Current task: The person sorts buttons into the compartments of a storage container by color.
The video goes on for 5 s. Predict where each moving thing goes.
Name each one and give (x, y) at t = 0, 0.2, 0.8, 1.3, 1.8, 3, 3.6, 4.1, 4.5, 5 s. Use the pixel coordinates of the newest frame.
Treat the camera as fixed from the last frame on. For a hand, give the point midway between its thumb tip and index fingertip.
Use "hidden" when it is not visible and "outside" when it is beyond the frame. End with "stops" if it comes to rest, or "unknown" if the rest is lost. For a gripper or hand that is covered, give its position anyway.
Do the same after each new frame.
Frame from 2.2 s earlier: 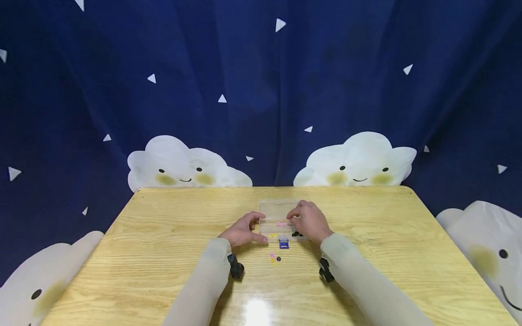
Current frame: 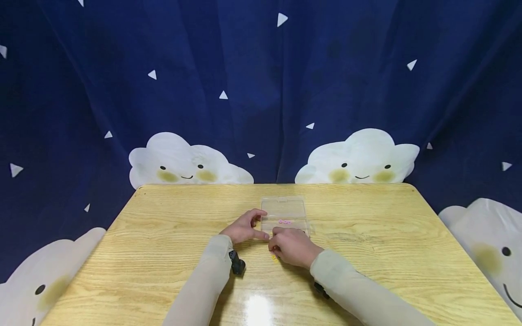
right hand: (274, 252) (275, 252) (276, 252) (277, 254) (275, 252) (286, 228) (291, 220) (291, 217) stops

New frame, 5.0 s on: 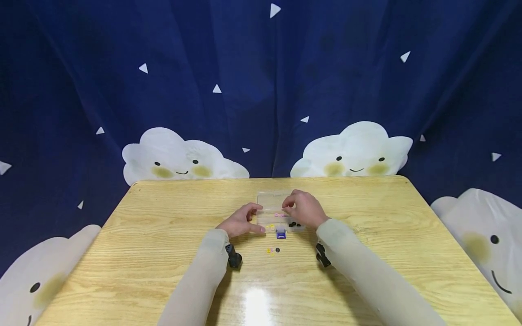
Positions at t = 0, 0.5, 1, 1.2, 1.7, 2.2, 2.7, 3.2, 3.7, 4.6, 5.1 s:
right hand: (285, 209) (282, 210) (281, 211) (280, 210) (281, 212) (279, 211) (280, 210) (280, 213) (278, 227) (270, 246) (269, 247)

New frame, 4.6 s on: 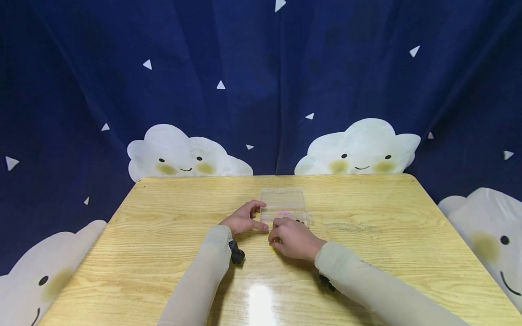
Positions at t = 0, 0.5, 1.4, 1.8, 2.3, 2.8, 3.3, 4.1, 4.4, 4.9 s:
right hand: (273, 244) (273, 245) (274, 247) (273, 248) (275, 247) (277, 246) (279, 237) (286, 219) (287, 216) (283, 213)

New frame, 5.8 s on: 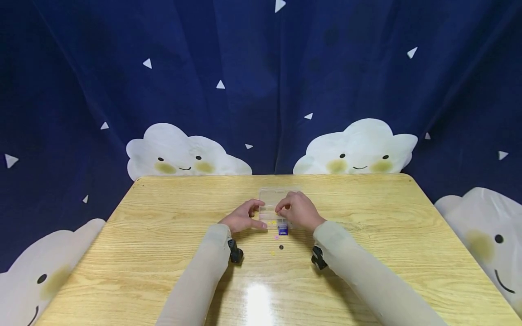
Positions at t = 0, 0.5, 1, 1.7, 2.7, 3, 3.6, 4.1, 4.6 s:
right hand: (279, 212) (276, 214) (276, 217) (276, 216) (283, 234) (283, 241) (283, 246) stops

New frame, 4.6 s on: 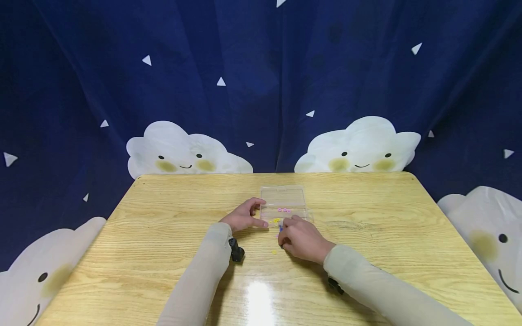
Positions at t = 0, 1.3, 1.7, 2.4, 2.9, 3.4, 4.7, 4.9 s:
small black button: hidden hidden hidden (293, 233) (299, 221) (302, 217) stops
right hand: (285, 246) (287, 247) (286, 246) (295, 232) (302, 222) (306, 217) stops

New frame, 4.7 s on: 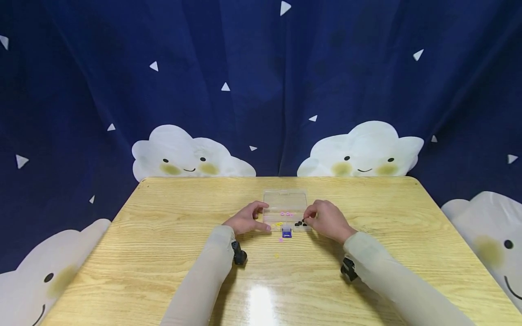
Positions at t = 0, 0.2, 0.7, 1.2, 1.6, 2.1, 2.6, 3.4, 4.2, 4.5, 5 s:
small pink button: (281, 241) (281, 241) (281, 241) (281, 241) (281, 241) (281, 241) hidden hidden hidden hidden (285, 230)
right hand: (308, 220) (308, 221) (307, 221) (302, 221) (292, 228) (285, 238) (282, 239) (285, 239) (288, 241) (289, 241) (287, 231)

